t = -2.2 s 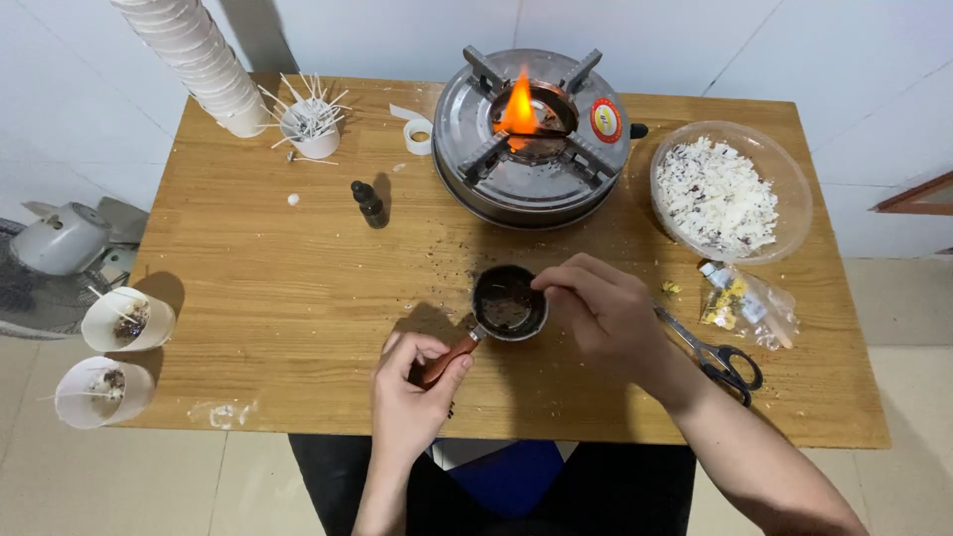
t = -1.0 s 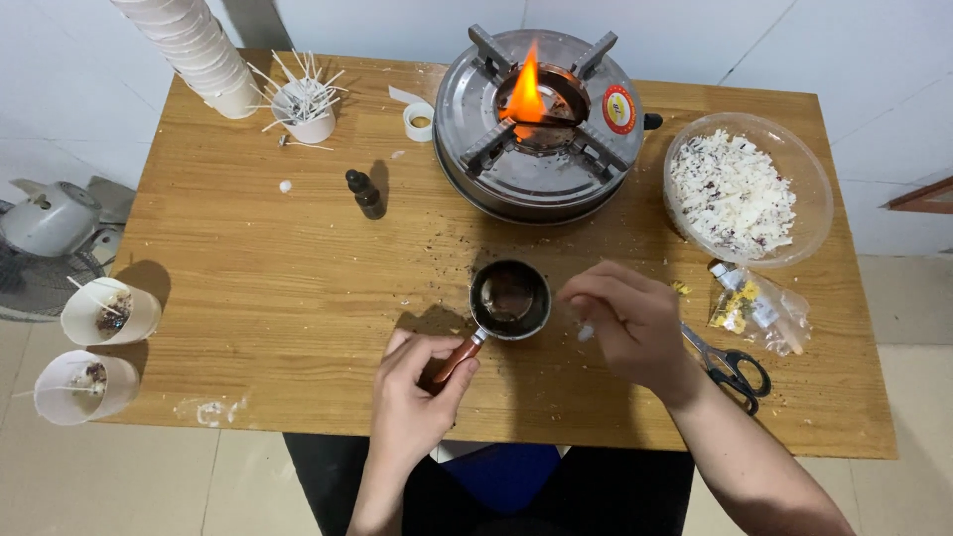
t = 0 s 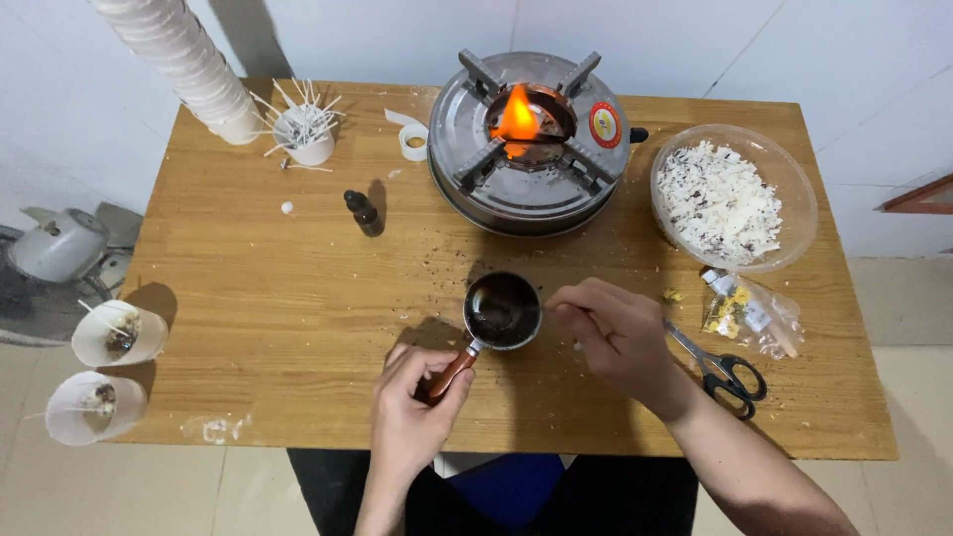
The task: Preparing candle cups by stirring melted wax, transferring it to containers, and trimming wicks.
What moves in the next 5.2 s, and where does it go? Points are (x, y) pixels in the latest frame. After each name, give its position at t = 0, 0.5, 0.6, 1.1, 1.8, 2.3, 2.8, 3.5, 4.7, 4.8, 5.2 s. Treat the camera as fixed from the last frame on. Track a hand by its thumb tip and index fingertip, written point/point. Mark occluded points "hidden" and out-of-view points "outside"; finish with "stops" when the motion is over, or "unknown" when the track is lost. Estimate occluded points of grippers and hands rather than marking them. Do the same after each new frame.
small metal pot with wooden handle: (497, 317) (500, 316) (498, 315) (484, 308) (444, 301) (451, 305) stops
metal spoon: (533, 307) (562, 308) (565, 309) (516, 328) (359, 388) (365, 378) (442, 327) (432, 332) (425, 322) (424, 336) (443, 328)
left hand: (470, 374)/(459, 367) (471, 372)/(463, 372) (470, 373)/(462, 373) (460, 367)/(456, 364) (432, 365)/(422, 360) (441, 367)/(429, 371) (441, 365)/(430, 359) stops
right hand: (561, 307)/(550, 311) (565, 308)/(554, 312) (561, 312)/(551, 313) (535, 352)/(528, 332) (479, 371)/(472, 349) (503, 318)/(495, 319) (541, 275)/(527, 292) (532, 276)/(523, 296) (542, 288)/(528, 302) (539, 297)/(529, 317) (567, 289)/(548, 305)

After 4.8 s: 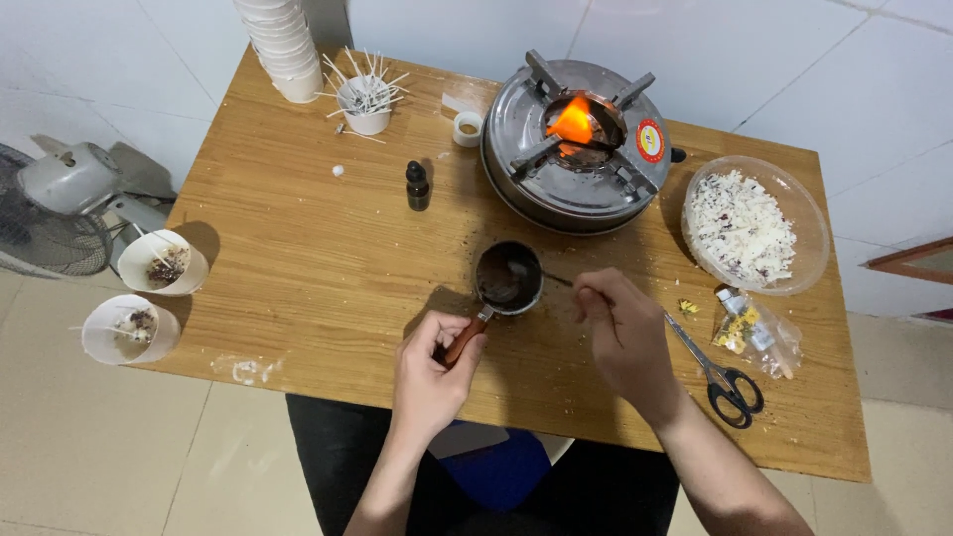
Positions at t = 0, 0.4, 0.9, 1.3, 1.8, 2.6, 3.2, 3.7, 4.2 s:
small metal pot with wooden handle: (505, 284) (503, 283) (501, 278) (510, 284) (533, 272) (509, 260) (518, 263) (497, 251) (500, 248)
metal spoon: (551, 275) (548, 277) (530, 301) (508, 270) stops
left hand: (479, 338)/(469, 329) (478, 336)/(471, 330) (476, 335)/(467, 326) (477, 334)/(474, 330) (492, 315)/(489, 307) (464, 314)/(456, 289) (467, 315)/(467, 294) (450, 310)/(442, 284) (427, 309)/(414, 284)
right hand: (586, 283)/(572, 300) (609, 280)/(589, 293) (543, 329)/(540, 305) (579, 370)/(580, 328) (618, 351)/(622, 329) (632, 349)/(637, 321) (637, 348)/(640, 322) stops

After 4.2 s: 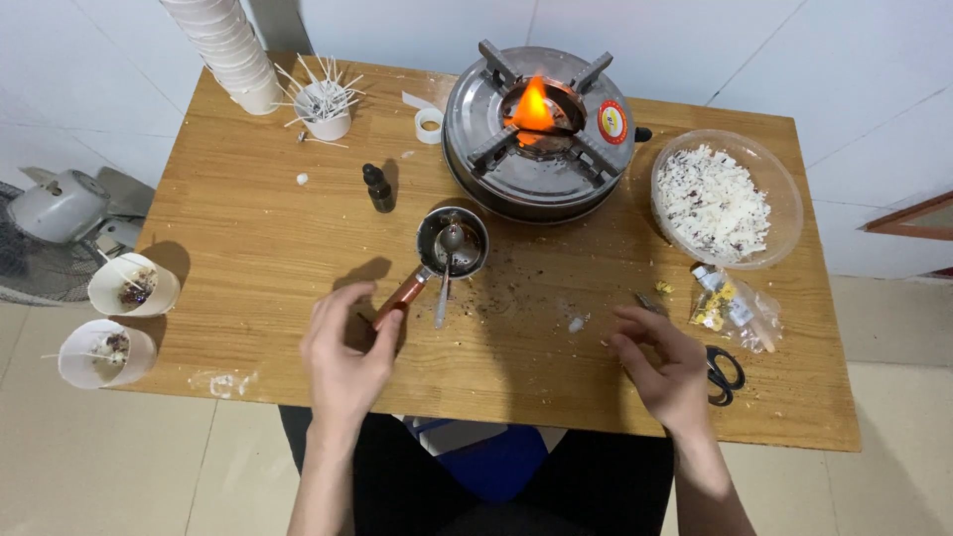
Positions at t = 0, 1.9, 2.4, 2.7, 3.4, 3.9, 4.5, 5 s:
white paper cup: hidden outside (577, 251) (612, 266) (578, 296) stops
white candle wick with metal tab: (325, 141) (325, 141) (325, 141) (325, 141) (325, 141) (338, 145) (468, 200) (674, 288)
left hand: (395, 311)/(377, 288) outside (548, 254)/(574, 233) (585, 296)/(604, 227) (314, 153)/(326, 146) (329, 150)/(335, 143) (461, 163)/(484, 178) (662, 277)/(669, 274)
right hand: (615, 337)/(616, 313) (613, 235)/(612, 230) (582, 329)/(645, 199) (591, 301)/(633, 200) (628, 273)/(621, 230) (627, 268)/(617, 239) (616, 258)/(613, 240) (632, 272)/(630, 248)

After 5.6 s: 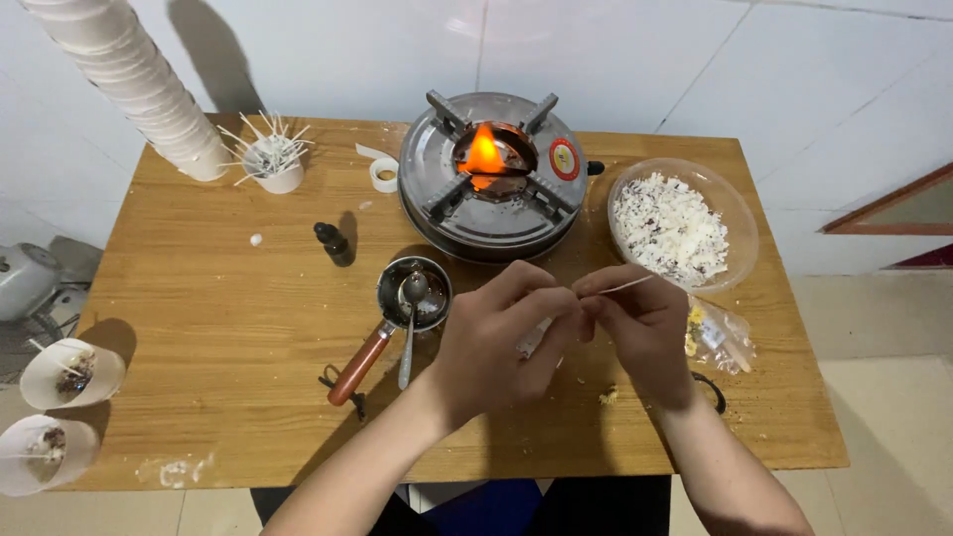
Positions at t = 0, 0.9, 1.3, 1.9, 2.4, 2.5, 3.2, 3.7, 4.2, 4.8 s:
white candle wick with metal tab: (618, 287) (616, 309) hidden hidden hidden hidden (592, 290) (580, 299) (602, 292) (597, 303)
left hand: (574, 307)/(581, 306) (576, 317)/(578, 308) (545, 290)/(536, 268) (526, 278)/(528, 268) (524, 277)/(528, 266) (511, 274)/(530, 266) (556, 299)/(562, 285) (539, 296)/(551, 284) (569, 312)/(567, 295) (560, 302)/(566, 291)
right hand: (583, 293)/(579, 290) (580, 313)/(582, 309) (530, 329)/(532, 327) (523, 358)/(536, 344) (528, 341)/(530, 327) (532, 320)/(531, 313) (559, 300)/(570, 280) (554, 301)/(561, 294) (591, 293)/(595, 291) (583, 305)/(582, 300)

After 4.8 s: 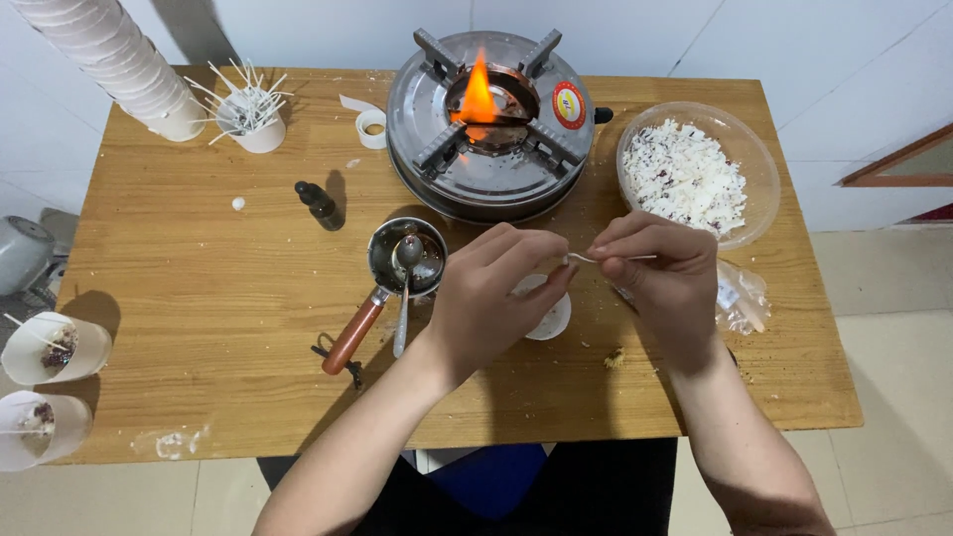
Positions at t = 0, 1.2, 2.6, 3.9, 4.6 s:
white candle wick with metal tab: (610, 259) hidden hidden hidden (546, 301)
left hand: (568, 259)/(575, 246) (540, 245)/(560, 227) (533, 246)/(557, 239) (537, 243)/(560, 235) (382, 333)/(366, 324)
right hand: (593, 262)/(592, 256) (530, 296)/(536, 296) (531, 317)/(538, 306) (541, 314)/(539, 297) (553, 303)/(555, 296)

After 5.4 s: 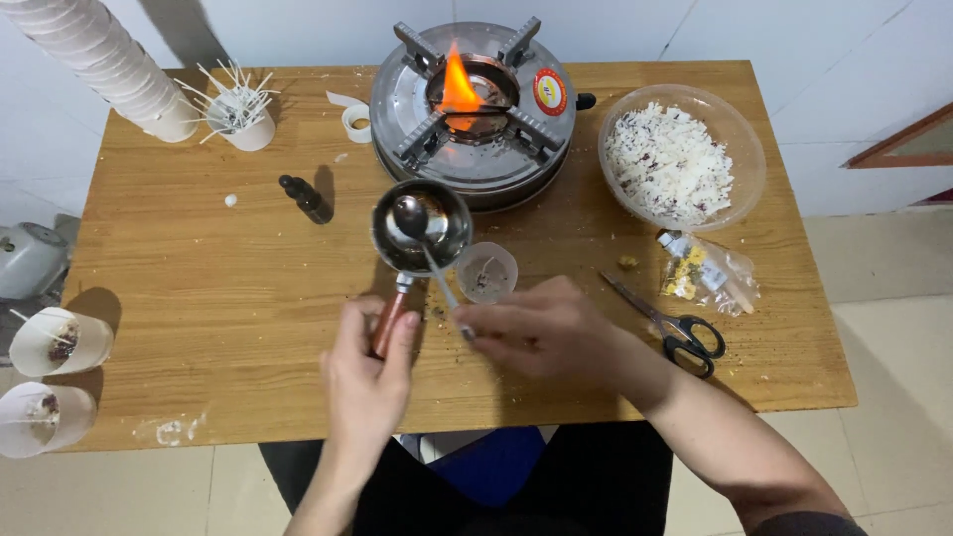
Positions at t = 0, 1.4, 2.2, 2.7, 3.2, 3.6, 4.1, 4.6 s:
small metal pot with wooden handle: (420, 235) (445, 244) (451, 243) (459, 247) (469, 248) stops
metal spoon: (433, 265) (510, 232) (522, 233) (533, 224) (538, 223) (539, 227) (547, 227) (545, 245)
left hand: (410, 323)/(399, 319) (423, 326)/(406, 341) (427, 327)/(413, 328) (436, 331)/(416, 326) stops
right hand: (470, 346)/(460, 321) (568, 250)/(547, 242) (580, 246)/(558, 243) (592, 211)/(568, 218) (605, 212)/(579, 217) (607, 198)/(582, 212) (623, 197)/(596, 212) (618, 200)/(593, 220)

